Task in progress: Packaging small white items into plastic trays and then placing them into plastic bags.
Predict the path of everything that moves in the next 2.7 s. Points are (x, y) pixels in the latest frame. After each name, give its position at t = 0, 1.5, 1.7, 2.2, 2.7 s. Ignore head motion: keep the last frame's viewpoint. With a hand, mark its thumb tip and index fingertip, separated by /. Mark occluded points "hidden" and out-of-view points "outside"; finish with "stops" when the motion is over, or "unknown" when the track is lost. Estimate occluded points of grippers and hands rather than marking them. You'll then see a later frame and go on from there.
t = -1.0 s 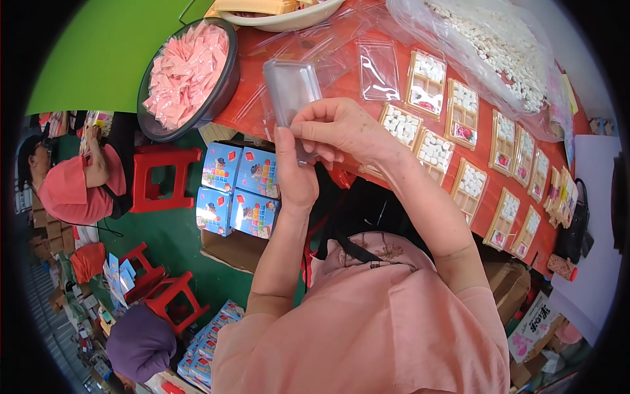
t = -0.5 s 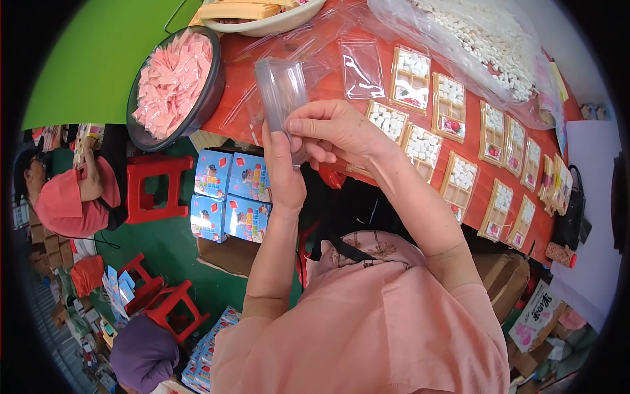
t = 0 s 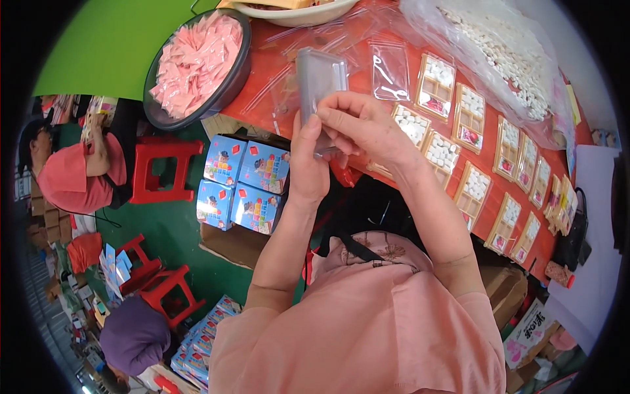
stack of clear plastic tray lids: (323, 97) (327, 99) (330, 98) (179, 87) (198, 42)
single clear plastic tray lid: hidden hidden hidden (328, 52) (339, 69)
left hand: (302, 115)/(330, 127) (318, 122)/(332, 109) (322, 121)/(333, 109) (218, 89)/(180, 86) (224, 42)/(187, 47)
right hand: (320, 109)/(319, 121) (327, 108)/(321, 114) (331, 111)/(330, 119) (354, 75)/(357, 69) (329, 86)/(325, 77)

